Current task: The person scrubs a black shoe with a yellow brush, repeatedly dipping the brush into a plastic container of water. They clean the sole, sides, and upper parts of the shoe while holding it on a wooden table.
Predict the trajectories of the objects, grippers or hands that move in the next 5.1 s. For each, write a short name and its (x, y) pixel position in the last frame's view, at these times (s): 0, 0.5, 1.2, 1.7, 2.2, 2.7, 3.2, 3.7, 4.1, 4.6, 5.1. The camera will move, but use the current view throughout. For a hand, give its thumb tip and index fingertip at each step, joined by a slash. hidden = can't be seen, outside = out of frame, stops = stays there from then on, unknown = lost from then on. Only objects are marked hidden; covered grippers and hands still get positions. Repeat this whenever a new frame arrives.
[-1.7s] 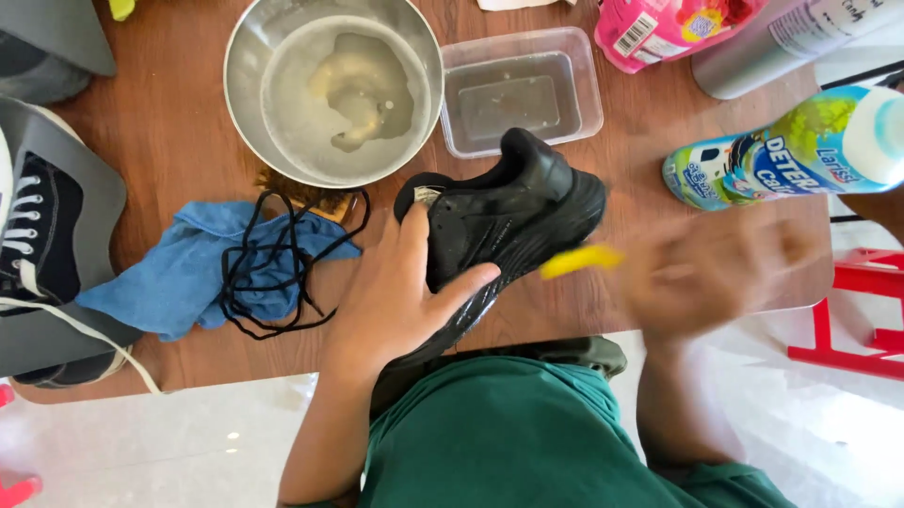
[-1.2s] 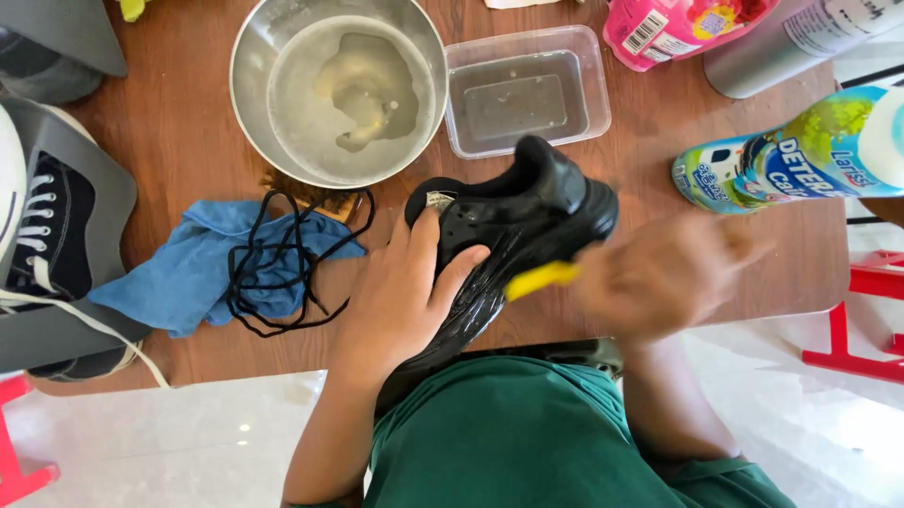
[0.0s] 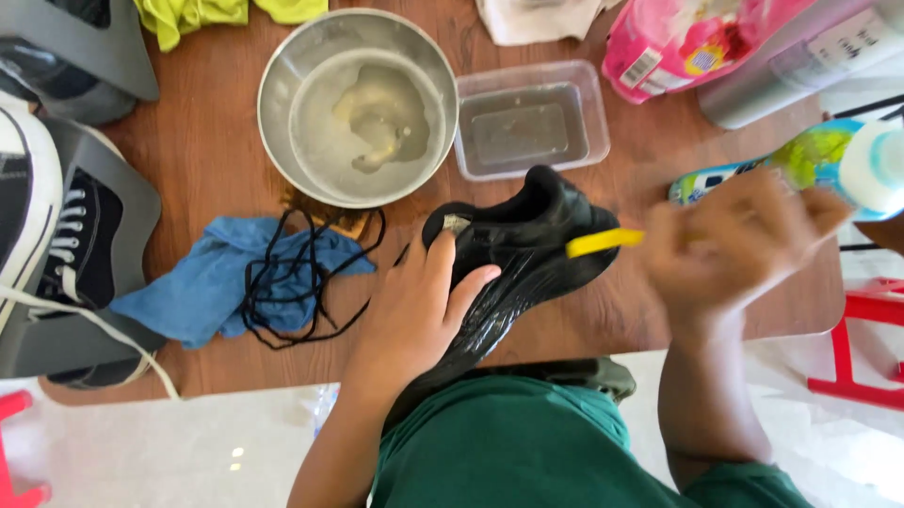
black shoe: (501, 268) (500, 274) (502, 271) (503, 285) (506, 272) (535, 245) (523, 228) stops
yellow brush: (636, 237) (551, 299) (576, 288) (655, 288) (700, 246) (565, 127) (544, 141) (539, 139) (537, 145) (536, 147) (549, 126)
left hand: (492, 271)/(456, 250) (491, 278)/(456, 255) (490, 282)/(454, 259) (494, 294)/(474, 258) (523, 301)/(481, 310) (569, 278)/(583, 210) (550, 245)/(555, 199) (545, 235)/(541, 202) (544, 242)/(541, 205) stops
right hand: (718, 219)/(715, 251) (620, 260)/(616, 300) (618, 252)/(614, 284) (702, 254)/(714, 298) (715, 242)/(696, 229) (577, 138)/(575, 121) (554, 156)/(547, 128) (553, 155)/(536, 132) (549, 156)/(532, 141) (548, 158)/(534, 141) (570, 139)/(565, 126)

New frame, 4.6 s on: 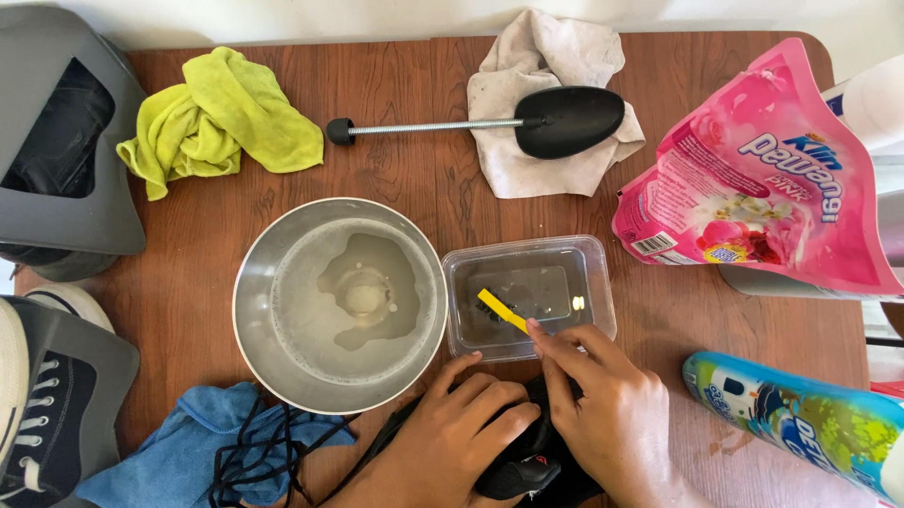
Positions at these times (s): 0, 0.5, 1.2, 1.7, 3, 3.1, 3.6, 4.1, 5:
black shoe: (508, 452) (508, 453) (514, 473) outside (476, 498) (474, 499) (475, 492) (468, 494) (459, 492)
yellow brush: (534, 332) (547, 333) (568, 340) (635, 394) (591, 473) (606, 449) outside (614, 448) outside
left hand: (532, 479)/(533, 415) (526, 481)/(533, 420) outside/(531, 496) outside outside/(478, 462) outside/(473, 462) outside/(473, 463) outside/(431, 460) outside/(445, 460)
right hand: (546, 345)/(531, 326) (569, 352)/(564, 338) (593, 360)/(572, 329) (683, 409)/(652, 395) (608, 434)/(641, 471) (618, 421)/(649, 450) (562, 481)/(592, 493) (615, 423)/(652, 454) (576, 482)/(612, 500)

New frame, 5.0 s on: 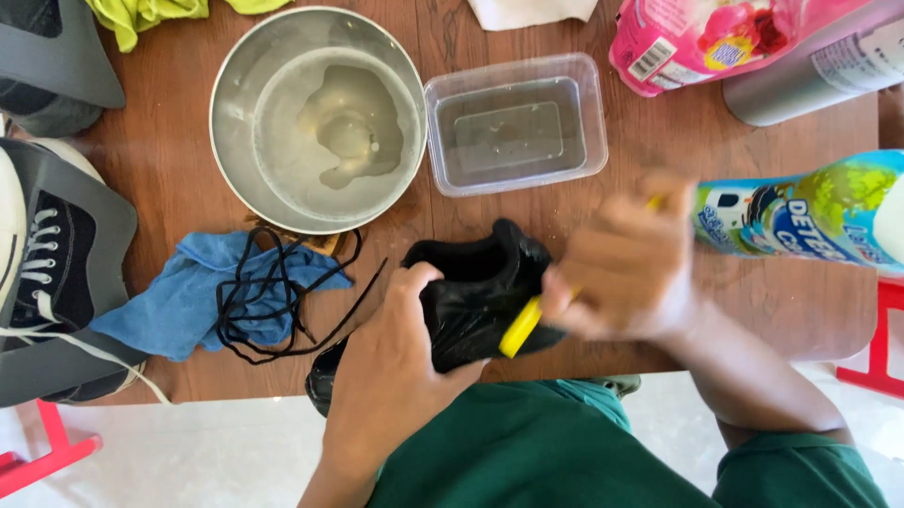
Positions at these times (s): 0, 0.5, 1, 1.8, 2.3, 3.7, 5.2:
black shoe: (449, 306) (456, 310) (448, 317) (453, 310) (448, 309) (452, 348) (401, 469)
yellow brush: (565, 289) (594, 231) (576, 304) (586, 273) (580, 303) (529, 246) (568, 409)
left hand: (484, 353)/(435, 278) (475, 360)/(420, 282) (480, 363)/(426, 282) (486, 371)/(423, 286) (460, 330)/(422, 283) (457, 388)/(425, 353) outside/(344, 439)
right hand: (556, 253)/(594, 283) (582, 199)/(623, 233) (565, 260)/(608, 290) (565, 240)/(616, 262) (571, 278)/(605, 307) (562, 359)/(531, 254) (553, 365)/(604, 424)

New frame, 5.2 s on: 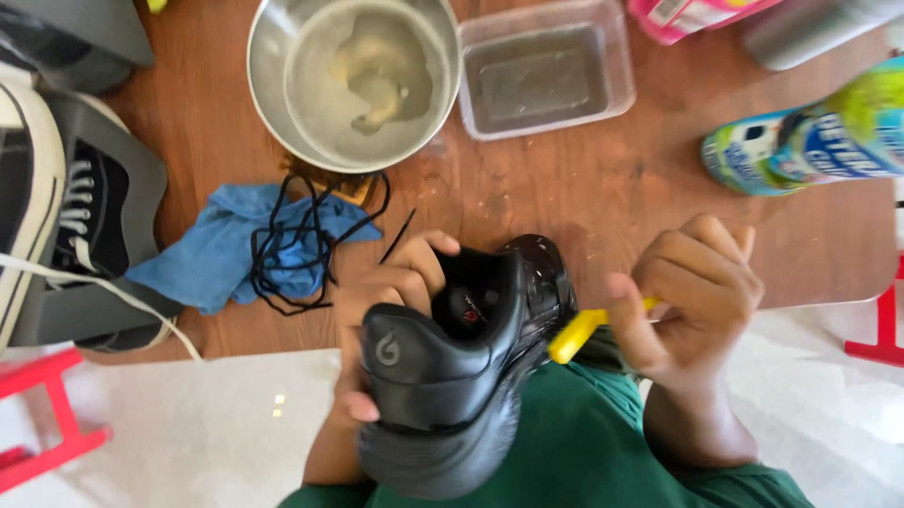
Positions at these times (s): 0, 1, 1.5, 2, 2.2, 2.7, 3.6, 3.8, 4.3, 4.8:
black shoe: (466, 360) (553, 251) (540, 302) (462, 291) (441, 260) (438, 244) (446, 245) (435, 250) (434, 252) (450, 264)
yellow brush: (621, 310) (627, 338) (669, 334) (667, 286) (657, 258) (584, 223) (575, 173) (558, 212) (570, 210) (609, 193)
left hand: (364, 407)/(404, 343) (535, 321)/(510, 332) (496, 432)/(508, 385) (540, 354)/(540, 342) (521, 307)/(542, 309) (545, 293)/(532, 302) (561, 312)/(540, 313) (562, 321)/(536, 324) (551, 300)/(541, 311) (531, 317)/(523, 333)
right hand: (608, 265)/(656, 326) (632, 303)/(657, 347) (664, 283)/(680, 320) (664, 239)/(693, 280) (652, 223)/(699, 264) (565, 225)/(594, 246) (542, 201)/(562, 206) (530, 231)/(547, 234) (538, 228)/(566, 231) (567, 221)/(600, 230)

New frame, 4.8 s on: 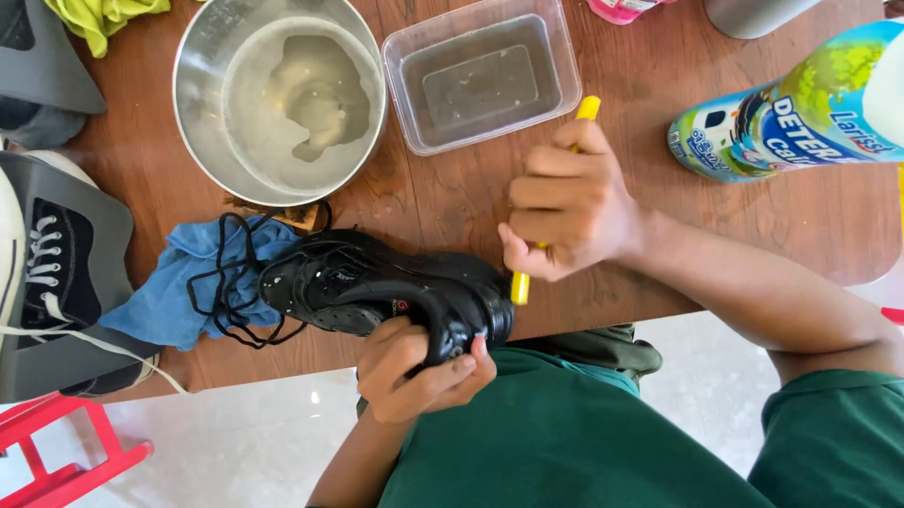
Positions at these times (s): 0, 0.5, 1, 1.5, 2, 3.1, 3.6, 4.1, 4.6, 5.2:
black shoe: (388, 294) (395, 294) (441, 312) (454, 305) (453, 219) (457, 166) (456, 169) (458, 178) (456, 220) (453, 248)
yellow brush: (548, 205) (528, 284) (520, 237) (543, 163) (552, 91) (553, 79) (562, 69) (556, 72) (597, 62) (621, 57)
left hand: (477, 342)/(470, 360) (503, 371)/(492, 378) (535, 421)/(499, 427) (571, 403)/(537, 389) (546, 235)/(597, 226) (491, 139)/(477, 138) (484, 138)/(476, 143) (487, 153)/(480, 148) (564, 253)/(521, 225) (528, 301)/(438, 296)
right hand: (502, 240)/(546, 242) (488, 313)/(535, 305) (477, 256)/(531, 260) (514, 161)/(550, 172) (578, 83)/(553, 76) (551, 80)/(558, 81) (571, 71)/(582, 63) (552, 76)/(562, 64) (609, 78)/(591, 68) (580, 60)/(611, 69)

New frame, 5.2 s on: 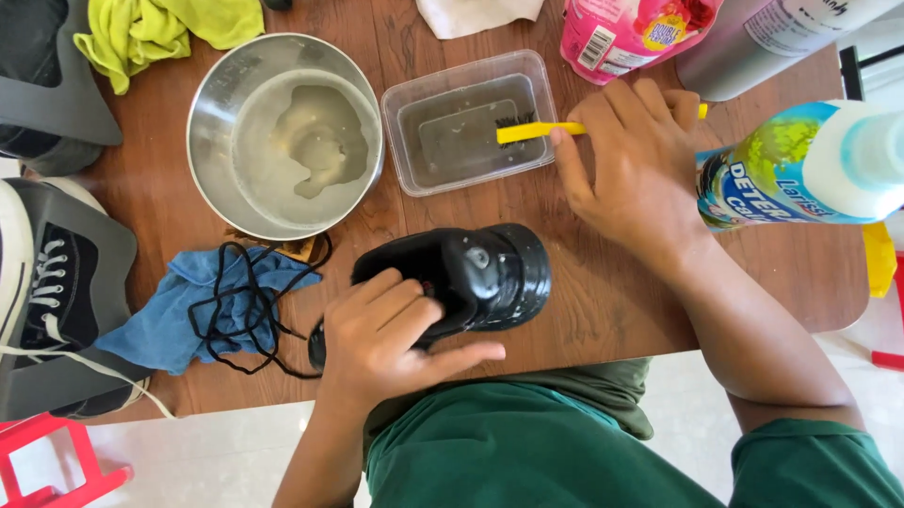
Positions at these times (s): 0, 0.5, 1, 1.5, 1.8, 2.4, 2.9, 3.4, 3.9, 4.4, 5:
black shoe: (438, 289) (387, 288) (391, 297) (383, 312) (385, 326) (399, 335) (489, 414) (465, 308) (471, 298) (461, 301) (469, 302)
yellow brush: (593, 126) (581, 171) (555, 250) (521, 249) (524, 245) (556, 225) (544, 275) (538, 305) (525, 322) (520, 317) (494, 331)
left hand: (505, 342)/(421, 333) (522, 347)/(462, 284) (512, 339)/(475, 348) (504, 364)/(478, 371) (513, 380)/(477, 370) (517, 378)/(485, 379) outside (377, 396)/(371, 379) (434, 363)/(421, 371) (403, 337)/(423, 328) (422, 351)/(431, 300)
right hand: (557, 126)/(585, 134) (536, 159)/(597, 182) (522, 256)/(566, 271) (494, 272)/(536, 276) (496, 262)/(541, 272) (526, 208)/(569, 230) (525, 249)/(566, 267) (512, 270)/(517, 288) (492, 294)/(512, 320) (474, 306)/(495, 336) (451, 313)/(483, 339)

